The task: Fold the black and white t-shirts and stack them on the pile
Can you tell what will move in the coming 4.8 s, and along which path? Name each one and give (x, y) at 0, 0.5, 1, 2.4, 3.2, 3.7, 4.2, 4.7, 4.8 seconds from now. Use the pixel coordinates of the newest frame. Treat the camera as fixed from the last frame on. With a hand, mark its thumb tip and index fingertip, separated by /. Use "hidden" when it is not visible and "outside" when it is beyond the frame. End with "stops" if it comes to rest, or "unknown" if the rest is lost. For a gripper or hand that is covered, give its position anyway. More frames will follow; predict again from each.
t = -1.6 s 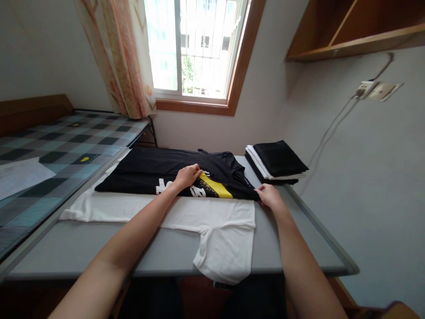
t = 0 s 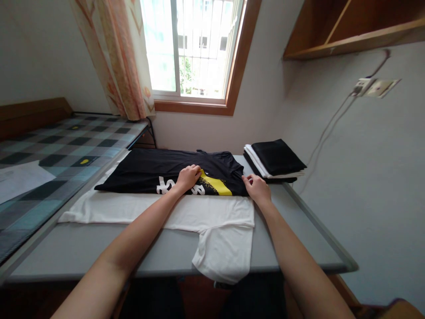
left hand: (201, 172)/(200, 173) (201, 171)/(200, 173) (200, 172)/(199, 174) (152, 172)/(148, 174) (134, 168)/(128, 169) (154, 164)/(153, 163) (202, 170)/(198, 171) (202, 166)/(200, 165) (202, 166)/(200, 165)
right hand: (243, 177)/(244, 181) (238, 166)/(236, 166) (239, 174)/(241, 182) (239, 181)/(242, 185) (239, 181)/(242, 186) (246, 187)/(246, 186) (244, 184)/(245, 186) (244, 181)/(243, 182) (243, 180)/(243, 182)

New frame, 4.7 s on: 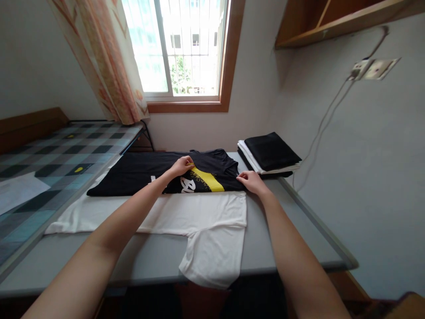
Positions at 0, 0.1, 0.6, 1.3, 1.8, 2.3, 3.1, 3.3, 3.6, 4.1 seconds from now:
left hand: (194, 166)/(192, 165) (194, 166)/(193, 165) (177, 167)/(171, 171) (135, 167)/(134, 166) (174, 163)/(173, 165) (194, 163)/(193, 164) (149, 168)/(146, 168) (131, 170)/(129, 170) (128, 168)/(127, 167) (180, 166)/(179, 166)

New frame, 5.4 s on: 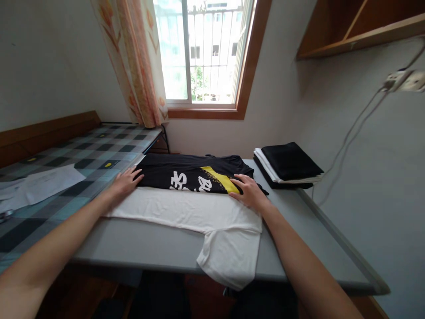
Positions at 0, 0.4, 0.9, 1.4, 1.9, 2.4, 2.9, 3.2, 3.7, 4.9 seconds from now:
black t-shirt with yellow and white print: (191, 175) (191, 175) (191, 175) (178, 181) (178, 190) stops
left hand: (143, 176)/(142, 171) (134, 185)/(138, 183) (126, 178)/(131, 178) (97, 184)/(106, 184) (103, 200)/(108, 201) (172, 181)/(174, 174) (177, 182)/(177, 173) stops
right hand: (230, 193)/(229, 180) (242, 192)/(228, 181) (246, 190)/(240, 189) (253, 202)/(247, 200) (257, 220)/(252, 219) (228, 187)/(228, 187) (221, 160)/(222, 157) (217, 158)/(219, 157) (217, 159)/(213, 158) (219, 165)/(219, 156)

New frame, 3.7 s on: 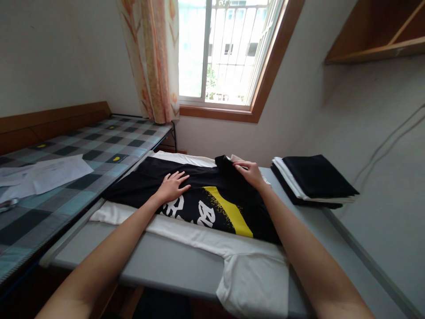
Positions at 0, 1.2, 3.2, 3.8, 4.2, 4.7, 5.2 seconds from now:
black t-shirt with yellow and white print: (192, 192) (192, 193) (192, 193) (192, 190) (193, 201) (192, 204) (194, 204)
right hand: (236, 165)/(231, 164) (236, 172)/(236, 162) (241, 189)/(240, 191) (245, 181)/(244, 177) (260, 200)/(256, 199) (267, 206)/(263, 204) (268, 208)/(264, 207)

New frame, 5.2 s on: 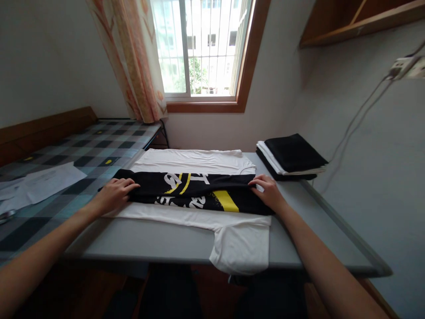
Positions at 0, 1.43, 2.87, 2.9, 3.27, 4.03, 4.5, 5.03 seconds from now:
left hand: (126, 194)/(139, 188) (196, 197)/(199, 198) (125, 172)/(117, 176) (125, 172)/(117, 176) (123, 169)/(117, 171) (126, 176)/(130, 167) (125, 176)/(129, 165) (127, 174)/(129, 169)
right hand: (252, 187)/(249, 186) (261, 188)/(254, 191) (207, 188)/(208, 177) stops

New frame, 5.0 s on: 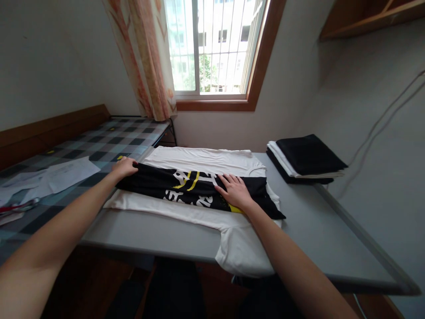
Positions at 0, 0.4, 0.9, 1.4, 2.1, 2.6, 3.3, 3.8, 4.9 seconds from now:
left hand: (137, 170)/(140, 165) (167, 172)/(167, 172) (167, 166)/(167, 167) (158, 172)/(156, 165) (188, 172)/(184, 173) (194, 182)/(196, 173) (148, 173)/(144, 166) (135, 173)/(127, 174) (151, 169)/(148, 161)
right hand: (215, 187)/(218, 175) (215, 187)/(218, 176) (217, 185)/(219, 175) (223, 184)/(229, 175) (238, 178)/(238, 179) (214, 188)/(217, 174) (233, 180)/(241, 174) stops

